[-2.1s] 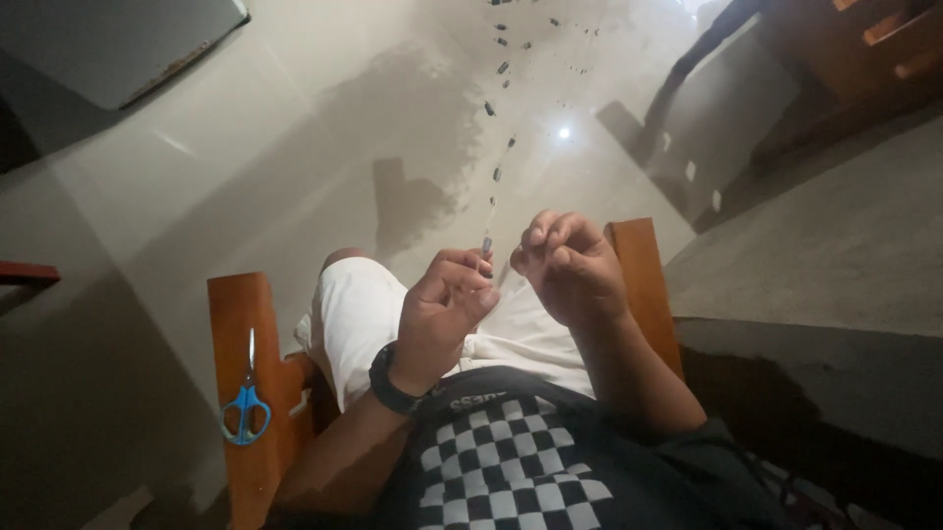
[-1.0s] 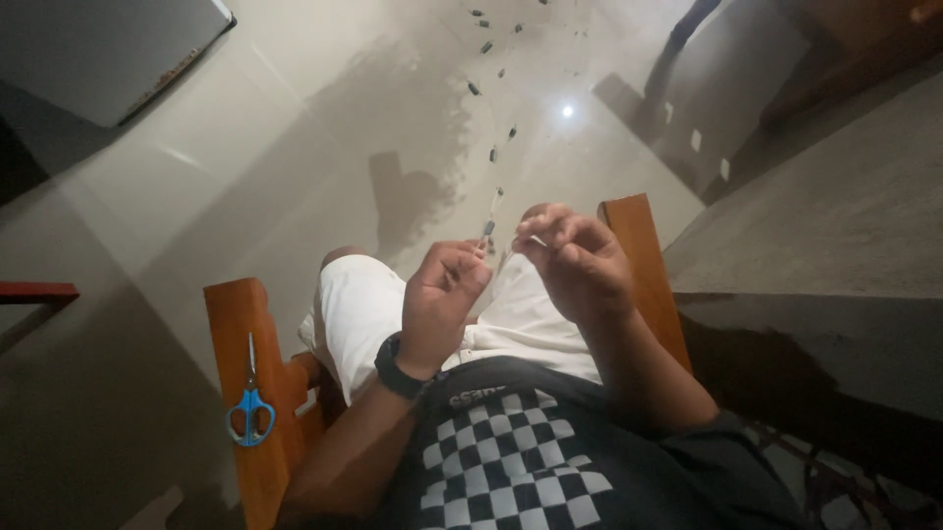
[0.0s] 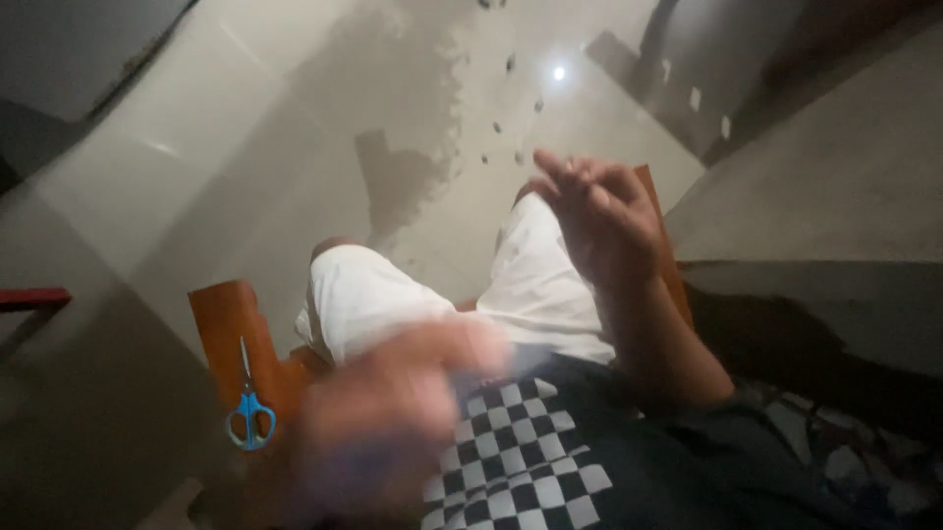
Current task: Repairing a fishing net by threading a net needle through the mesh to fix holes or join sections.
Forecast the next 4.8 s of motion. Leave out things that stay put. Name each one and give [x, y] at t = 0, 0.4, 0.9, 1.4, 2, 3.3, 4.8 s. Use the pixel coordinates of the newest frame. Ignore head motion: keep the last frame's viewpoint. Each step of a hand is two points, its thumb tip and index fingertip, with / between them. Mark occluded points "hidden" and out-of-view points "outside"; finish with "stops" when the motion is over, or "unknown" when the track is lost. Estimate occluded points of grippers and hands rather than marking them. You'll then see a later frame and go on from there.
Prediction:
blue net needle: hidden hidden hidden hidden hidden [480, 208] [524, 205]
clear fishing net with weighted line: [528, 112] [515, 106] [528, 115] [503, 115] [517, 100] [516, 131] [546, 118]
left hand: [443, 436]/[438, 451] [324, 132]/[271, 64] [229, 142]/[214, 95] [113, 139]/[119, 80] [127, 127]/[171, 101] [531, 199]/[531, 199] [556, 169]/[549, 167]
right hand: [591, 195]/[586, 188] [557, 140]/[551, 132] [587, 124]/[538, 128] [587, 87]/[501, 109] [542, 125]/[505, 125] [577, 167]/[579, 162] [598, 171]/[583, 137]

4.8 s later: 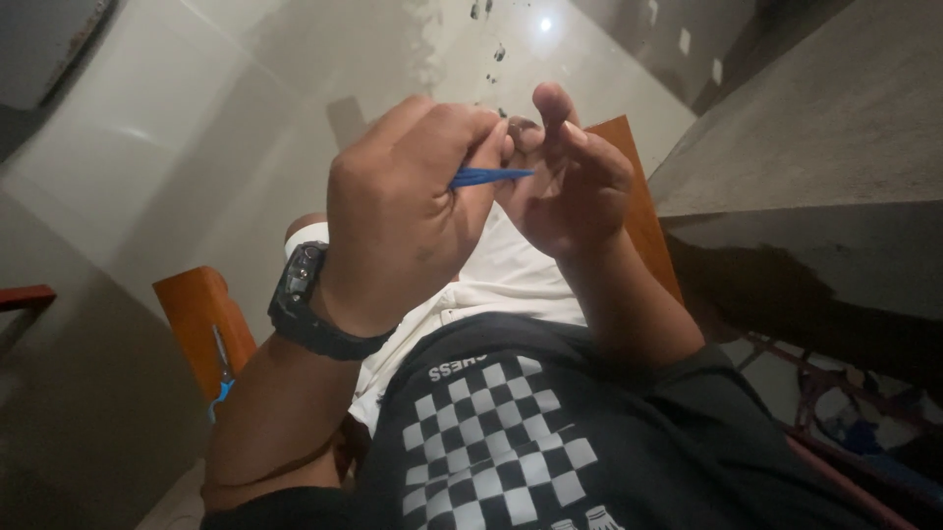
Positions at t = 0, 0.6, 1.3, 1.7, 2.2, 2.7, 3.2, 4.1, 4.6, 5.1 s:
blue net needle: [474, 177] [479, 186] [450, 189] [389, 170] [119, 212] [80, 229] [297, 188] [496, 111] [565, 88] [409, 201]
clear fishing net with weighted line: [497, 74] [489, 77] [515, 67] [494, 59] [363, 130] [319, 163] [384, 89] [597, 20] outside [428, 60]
left hand: [506, 133]/[499, 131] [502, 142]/[484, 166] [489, 150]/[486, 153] [448, 146]/[454, 148] [259, 201]/[271, 195] [233, 219]/[243, 223] [377, 199]/[382, 198] [542, 111]/[549, 118] [619, 94]/[622, 107] [454, 176]/[462, 170]
right hand: [564, 132]/[543, 94] [554, 166]/[526, 118] [505, 181]/[483, 124] [477, 183]/[450, 116] [399, 48]/[371, 43] [251, 108]/[260, 106] [478, 149]/[479, 153] outside outside/[929, 80] [705, 59]/[686, 56]

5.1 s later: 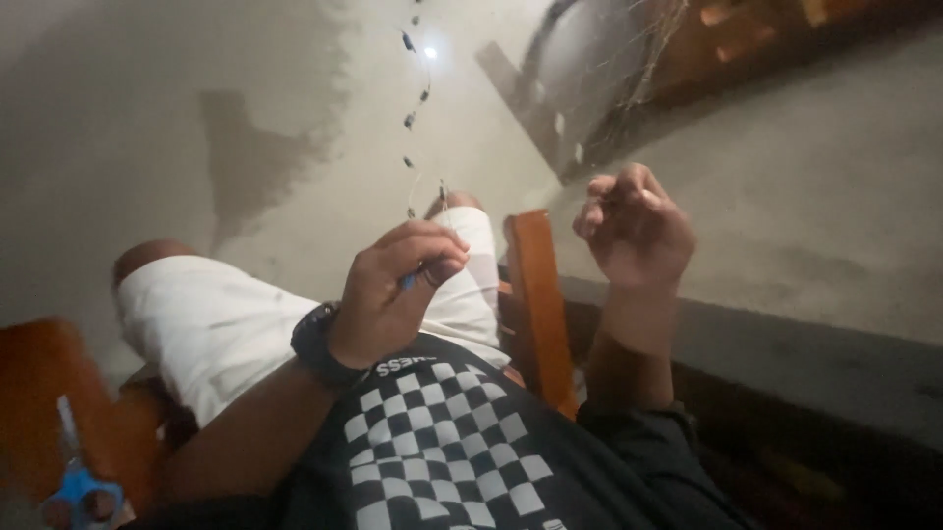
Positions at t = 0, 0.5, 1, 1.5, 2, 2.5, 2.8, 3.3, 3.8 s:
blue net needle: [410, 280] [351, 331] [344, 350] [341, 364] [314, 355] [321, 360] [330, 365] [339, 369] [352, 321]
clear fishing net with weighted line: [435, 140] [369, 142] [367, 151] [366, 155] [364, 153] [381, 160] [386, 164] [390, 171] [396, 164]
left hand: [459, 262]/[468, 259] [396, 298]/[406, 291] [386, 314]/[396, 308] [392, 326]/[400, 321] [366, 320]/[377, 313] [369, 325]/[382, 320] [379, 331]/[391, 327] [388, 336]/[398, 334] [398, 297]/[403, 288]
right hand: [649, 199]/[640, 196] [539, 156]/[529, 159] [518, 162]/[490, 165] [475, 204]/[434, 214] [475, 238]/[467, 232] [502, 283]/[494, 278] [487, 324]/[482, 307] [480, 330]/[480, 308] [518, 300]/[525, 298]

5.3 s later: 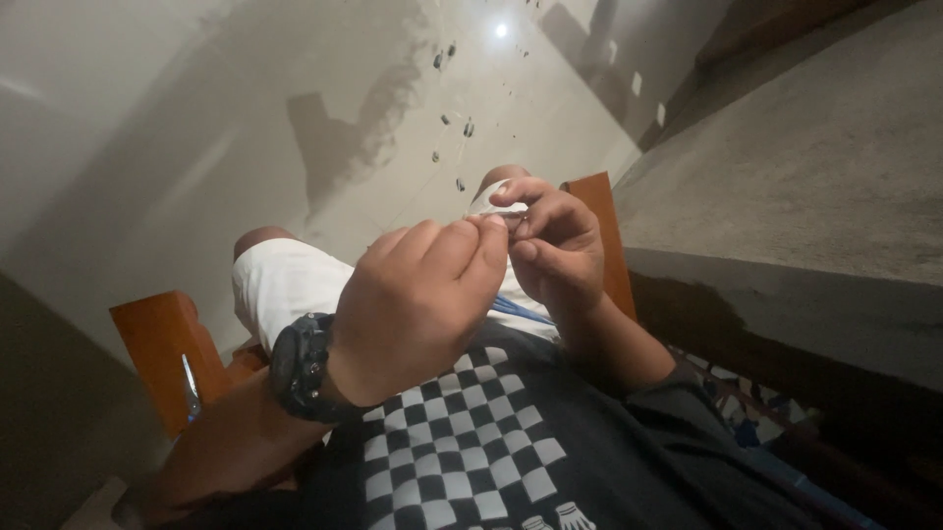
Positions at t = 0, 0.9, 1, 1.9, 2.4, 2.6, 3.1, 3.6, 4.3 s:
blue net needle: [505, 306] [462, 300] [453, 302] [411, 295] [417, 291] [435, 291] [389, 288] [410, 293] [441, 304]
left hand: [487, 247]/[497, 224] [447, 245]/[471, 245] [430, 258]/[468, 253] [459, 267]/[460, 267] [466, 262]/[469, 259] [467, 256]/[474, 243] [431, 243]/[432, 242] [436, 244]/[430, 241] [459, 263]/[459, 271]
right hand: [520, 245]/[524, 239] [490, 247]/[480, 237] [495, 243]/[486, 239] [473, 263]/[467, 256] [467, 263]/[466, 268] [462, 255]/[458, 258] [447, 259]/[441, 261] [441, 223]/[412, 216] [470, 237]/[450, 224]

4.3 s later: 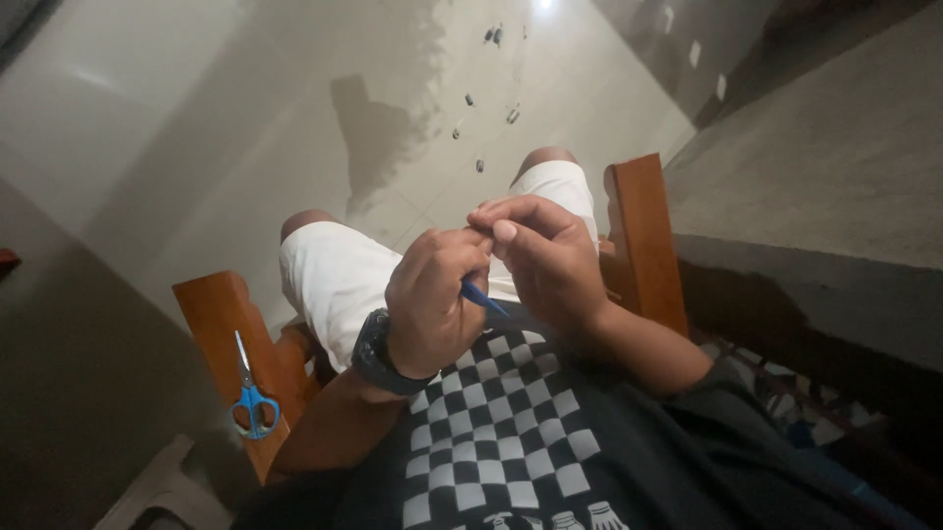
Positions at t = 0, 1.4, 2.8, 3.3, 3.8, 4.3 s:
blue net needle: [474, 294] [479, 194] [508, 324] [494, 278] [327, 251] [431, 329]
clear fishing net with weighted line: [500, 115] [562, 86] [536, 97] [532, 109] [547, 84] [549, 87]
left hand: [493, 252]/[493, 261] [469, 202]/[485, 175] [529, 294]/[521, 255] [502, 242]/[500, 202] [368, 260]/[360, 237] [412, 346]/[425, 351]
right hand: [506, 226]/[485, 212] [573, 202]/[570, 191] [557, 223]/[551, 221] [554, 239]/[551, 233] [559, 213]/[551, 209] [553, 202]/[547, 202]

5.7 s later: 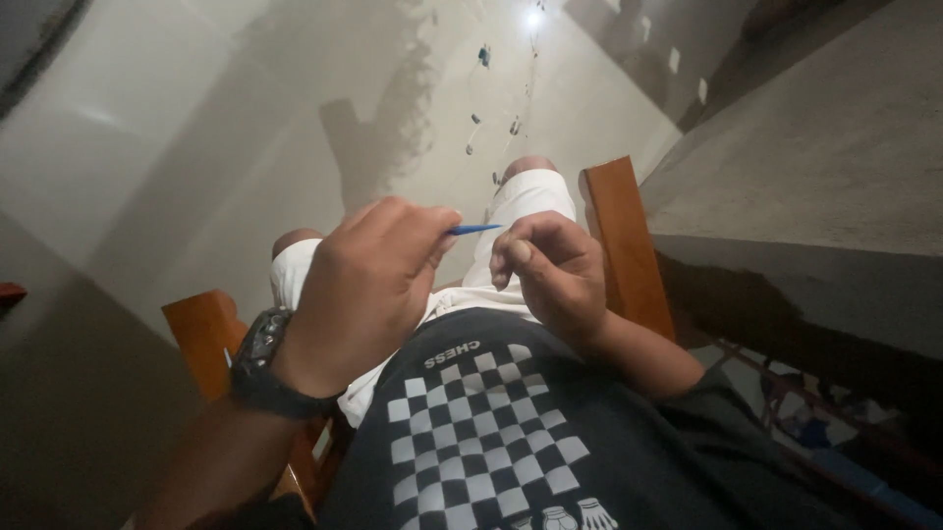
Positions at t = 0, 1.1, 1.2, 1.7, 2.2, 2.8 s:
blue net needle: [460, 230] [467, 355] [466, 360] [480, 348] [436, 248] [404, 364]
clear fishing net with weighted line: [508, 125] [494, 109] [490, 117] [491, 125] [501, 129] [499, 112]
left hand: [447, 240]/[457, 225] [483, 309]/[472, 238] [487, 302]/[482, 229] [507, 284]/[505, 211] [431, 253]/[423, 233] [383, 386]/[386, 389]
right hand: [518, 250]/[508, 250] [522, 237]/[514, 231] [524, 240]/[519, 238] [536, 252]/[526, 246] [532, 249]/[526, 246] [520, 223]/[513, 216]

